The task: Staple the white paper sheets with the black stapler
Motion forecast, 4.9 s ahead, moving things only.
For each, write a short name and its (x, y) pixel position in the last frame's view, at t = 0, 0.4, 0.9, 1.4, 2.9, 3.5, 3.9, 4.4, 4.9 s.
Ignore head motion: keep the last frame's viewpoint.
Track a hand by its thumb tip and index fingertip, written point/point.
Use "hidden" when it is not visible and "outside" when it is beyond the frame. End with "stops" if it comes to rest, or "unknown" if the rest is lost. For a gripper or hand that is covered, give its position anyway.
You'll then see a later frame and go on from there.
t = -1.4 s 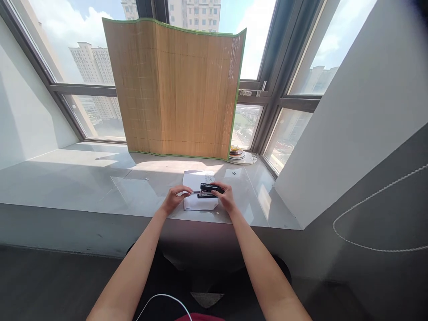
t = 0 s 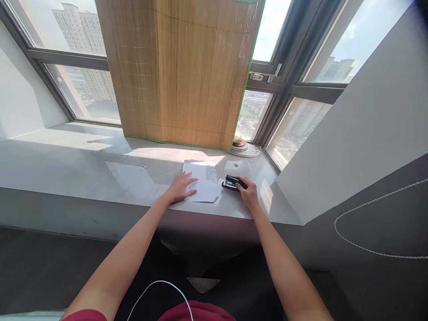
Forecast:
black stapler: (233, 183) (227, 184) (221, 181) (210, 175) (194, 166) (214, 170) (208, 166) (211, 173) (166, 181)
white paper sheets: (202, 181) (202, 181) (202, 181) (202, 181) (202, 181) (202, 181) (202, 181) (214, 189) (234, 192)
left hand: (196, 190)/(197, 181) (196, 192)/(197, 183) (215, 202)/(220, 194) (217, 203)/(224, 194) (217, 204)/(223, 195) (217, 203)/(223, 196) (162, 175)/(161, 167) (159, 176)/(158, 170) (159, 176)/(158, 171)
right hand: (237, 183)/(235, 178) (229, 186)/(226, 179) (232, 184)/(226, 178) (230, 185)/(223, 176) (231, 189)/(219, 180) (237, 184)/(238, 174) (219, 176)/(221, 172) (216, 183)/(217, 178) (244, 168)/(244, 169)

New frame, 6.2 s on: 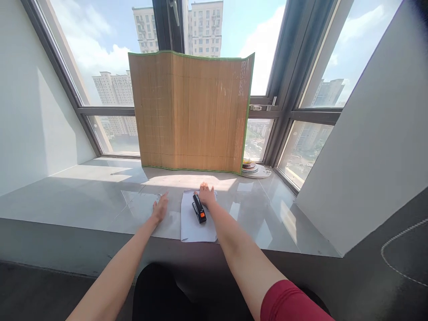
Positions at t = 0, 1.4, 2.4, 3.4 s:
black stapler: (199, 209) (199, 209) (199, 209) (230, 208)
white paper sheets: (199, 217) (190, 214) (189, 215) (227, 213)
left hand: (165, 200)/(169, 192) (168, 200)/(170, 197) (164, 197)/(156, 206) (173, 201)/(166, 209)
right hand: (195, 191)/(200, 184) (228, 185)/(236, 191) (195, 195)/(204, 197) (229, 206)/(234, 205)

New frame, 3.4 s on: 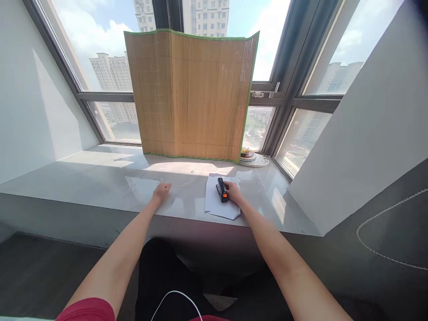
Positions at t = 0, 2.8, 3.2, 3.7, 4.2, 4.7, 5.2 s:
left hand: (171, 185)/(165, 192) (207, 192)/(210, 188) (207, 192)/(210, 188) (206, 192)/(209, 188) (204, 188)/(208, 186) (202, 184)/(206, 182) (192, 185)/(203, 182)

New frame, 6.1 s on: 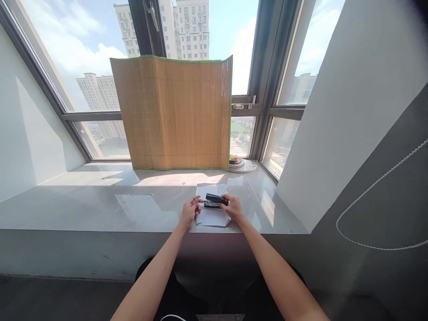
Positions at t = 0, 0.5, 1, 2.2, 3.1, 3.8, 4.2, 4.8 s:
small strip of staples: (184, 183) (184, 183) (184, 183) (184, 183) (188, 201) (194, 198) (198, 197) (202, 202)
left hand: (199, 198)/(200, 197) (209, 207)/(212, 210) (210, 208)/(210, 212) (184, 189)/(186, 199) (182, 205)/(188, 205) (185, 203)/(190, 202) (198, 198)/(200, 195) (202, 203)/(204, 203)
right hand: (220, 202)/(219, 200) (213, 208)/(210, 203) (215, 207)/(211, 208) (237, 198)/(239, 201) (238, 198)/(239, 202) (219, 198)/(220, 198) stops

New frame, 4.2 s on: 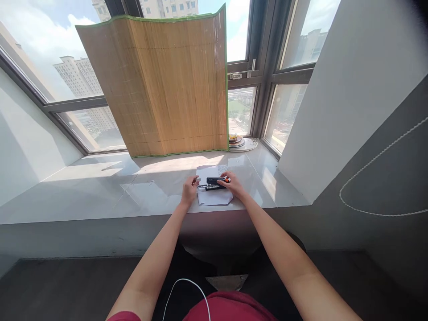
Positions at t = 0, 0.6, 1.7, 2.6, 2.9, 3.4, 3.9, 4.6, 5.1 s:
black stapler: (216, 183) (216, 182) (216, 182) (216, 183) (215, 184) (216, 184) (217, 184) (247, 184) (243, 185)
left hand: (197, 181)/(199, 177) (202, 185)/(204, 184) (194, 191)/(200, 187) (200, 198)/(205, 184) (202, 192)/(205, 185) (200, 189)/(203, 186) (200, 190)/(204, 188) (209, 192)/(212, 189) (233, 200)/(235, 191)
right hand: (218, 180)/(221, 178) (218, 181)/(221, 180) (218, 181)/(218, 180) (219, 182)/(216, 179) (217, 185)/(214, 178) (217, 186)/(214, 179) (218, 186)/(215, 179) (249, 185)/(246, 179) (241, 185)/(237, 177)

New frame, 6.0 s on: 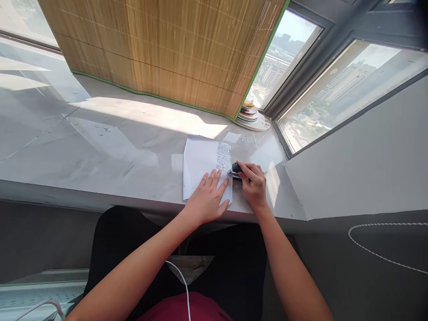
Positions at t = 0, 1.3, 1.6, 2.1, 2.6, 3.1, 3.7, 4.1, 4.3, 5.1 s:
black stapler: (238, 170) (235, 172) (238, 171) (246, 164) (203, 156) (228, 166) stops
white paper sheets: (207, 169) (207, 169) (207, 169) (207, 169) (206, 173) (233, 178) (220, 171) (159, 166) (149, 166) (201, 171)
left hand: (229, 201)/(231, 179) (229, 201)/(229, 178) (229, 200)/(229, 179) (211, 174)/(221, 164) (138, 152)/(136, 138) (135, 153)/(136, 139) (136, 153)/(137, 140) (123, 142)/(127, 134) (124, 142)/(127, 135) (131, 146)/(131, 134)
right hand: (242, 171)/(236, 161) (237, 174)/(227, 165) (243, 171)/(236, 162) (254, 172)/(257, 163) (211, 168)/(209, 160) (252, 159)/(251, 158) (223, 141)/(228, 135) (161, 130)/(169, 121) (150, 128)/(160, 117) (208, 140)/(219, 133)

